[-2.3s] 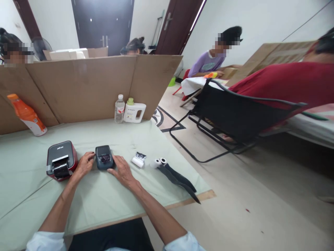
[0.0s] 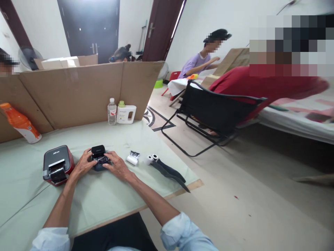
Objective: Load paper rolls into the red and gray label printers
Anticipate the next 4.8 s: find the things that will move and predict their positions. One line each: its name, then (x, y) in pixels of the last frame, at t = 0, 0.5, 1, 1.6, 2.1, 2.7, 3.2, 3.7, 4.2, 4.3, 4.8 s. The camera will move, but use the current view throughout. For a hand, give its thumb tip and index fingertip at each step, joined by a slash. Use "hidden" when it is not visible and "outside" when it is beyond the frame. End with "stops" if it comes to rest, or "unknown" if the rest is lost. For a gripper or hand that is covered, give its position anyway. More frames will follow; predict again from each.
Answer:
thin roll with short black strip: (99, 160) (98, 151) (95, 151) (98, 148) (130, 166) (130, 169) stops
small white paper roll: (133, 159) (133, 159) (133, 159) (133, 159) (133, 159) (135, 156) (131, 151) (117, 151) (101, 152) stops
left hand: (96, 161)/(97, 154) (96, 150)/(95, 145) (95, 153)/(96, 151) (97, 152)/(98, 148) (121, 163)/(129, 165) (128, 154)/(128, 156) (127, 154)/(127, 153) (113, 154)/(113, 155) (97, 154)/(99, 154) (96, 155)/(99, 154) (97, 156)/(97, 157)
right hand: (104, 164)/(102, 155) (100, 154)/(98, 148) (97, 150)/(93, 151) (103, 147)/(96, 146) (139, 171)/(135, 171) (140, 161)/(140, 167) (134, 157)/(134, 152) (117, 149)/(115, 149) (101, 148)/(99, 149) (100, 149)/(98, 151) (99, 150)/(97, 151)

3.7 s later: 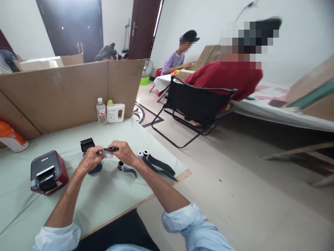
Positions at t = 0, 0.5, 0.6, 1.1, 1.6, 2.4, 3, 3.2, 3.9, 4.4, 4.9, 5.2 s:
small white paper roll: (108, 153) (92, 155) (92, 156) (91, 156) (92, 156) (93, 159) (93, 156) (92, 156) (90, 158) (90, 157) (90, 159) hidden
left hand: (105, 156)/(104, 157) (88, 158)/(91, 157) (88, 159)/(91, 157) (88, 159)/(89, 161) (88, 158)/(88, 159) (90, 161)/(90, 162) (89, 160)/(90, 161) (89, 160)/(90, 161) (87, 160)/(92, 159) (87, 159)/(91, 157) (80, 154)/(82, 142) (84, 164)/(88, 154)
right hand: (107, 150)/(106, 151) (92, 150)/(89, 153) (91, 152)/(89, 154) (90, 153)/(88, 154) (89, 151)/(87, 146) (89, 155)/(89, 157) (91, 153)/(88, 154) (92, 153)/(88, 155) (92, 159)/(91, 161) (92, 159)/(91, 160) (93, 164)/(93, 165) (93, 164)/(93, 167)

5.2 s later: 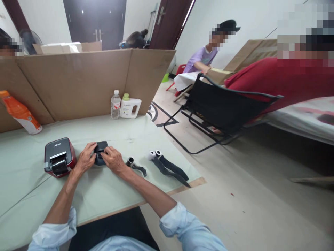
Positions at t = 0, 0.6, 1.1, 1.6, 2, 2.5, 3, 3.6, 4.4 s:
small gray label printer: (101, 153) (101, 152) (101, 152) (103, 149) (126, 138) stops
red and black label printer: (59, 158) (59, 158) (59, 158) (59, 158) (59, 158) (59, 158) (59, 159) (102, 152) (103, 151)
left hand: (93, 153)/(98, 144) (100, 166)/(98, 147) (100, 164)/(99, 148) (101, 160)/(100, 139) (124, 148)/(122, 128) (92, 148)/(87, 133) (58, 161)/(52, 155) (101, 165)/(93, 147) (95, 163)/(94, 155)
right hand: (102, 155)/(101, 157) (104, 163)/(103, 147) (105, 165)/(104, 147) (105, 161)/(106, 146) (104, 171)/(105, 174) (106, 174)/(105, 178) (69, 174)/(68, 154) (110, 164)/(112, 149) (109, 165)/(112, 149)

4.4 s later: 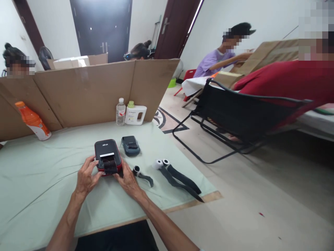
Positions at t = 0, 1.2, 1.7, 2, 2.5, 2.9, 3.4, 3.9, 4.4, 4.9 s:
red and black label printer: (108, 158) (109, 150) stops
white roll with long black strip: (159, 164) (159, 164) (159, 164) (159, 164) (159, 164) hidden hidden hidden (150, 156) (133, 151)
paper roll with wavy black strip: hidden (106, 161) (102, 146) (116, 142) (163, 142) (172, 159) (169, 161) (157, 157) (155, 160) (155, 160)
left hand: (100, 170)/(100, 162) (100, 164)/(100, 160) (104, 149)/(103, 142) (115, 149)/(116, 146) (158, 142)/(164, 143) (173, 159)/(173, 156) (162, 159)/(169, 160) (153, 164)/(160, 151) (146, 160)/(149, 155) (126, 155)/(129, 152)
right hand: (115, 172)/(118, 156) (114, 158)/(106, 156) (103, 139)/(104, 143) (125, 136)/(125, 139) (188, 151)/(189, 156) (193, 168)/(198, 176) (182, 178)/(179, 175) (175, 178)/(174, 168) (172, 180)/(180, 163) (164, 177)/(157, 175)

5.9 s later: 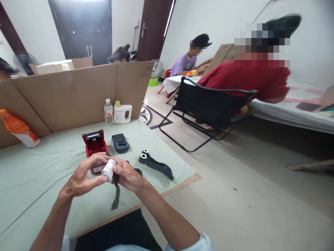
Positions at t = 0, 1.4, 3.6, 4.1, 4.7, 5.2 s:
white roll with long black strip: (109, 170) (100, 176) (99, 185) (104, 206) (98, 163) (99, 157)
left hand: (108, 178)/(109, 168) (100, 183)/(108, 162) (100, 190)/(109, 171) (107, 218)/(106, 191) (92, 172)/(101, 163) (91, 163)/(99, 155)
right hand: (114, 167)/(105, 163) (102, 176)/(103, 179) unknown

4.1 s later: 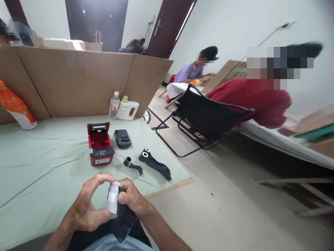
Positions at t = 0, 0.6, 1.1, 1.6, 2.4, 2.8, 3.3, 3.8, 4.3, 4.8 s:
white roll with long black strip: (113, 197) (107, 154) (107, 147) (103, 142) (101, 142) (101, 142) (102, 141) (102, 143) (103, 146) (104, 158)
left hand: (111, 209)/(113, 183) (98, 162)/(108, 154) (96, 153)/(107, 146) (93, 143)/(101, 140) stops
right hand: (118, 197)/(112, 201) (105, 152)/(102, 158) (108, 146)/(104, 151) (105, 153)/(106, 144) (107, 157)/(105, 154) (107, 154)/(105, 151) (107, 150)/(106, 148) (107, 151)/(106, 148) (107, 160)/(106, 153) (106, 166)/(105, 153)

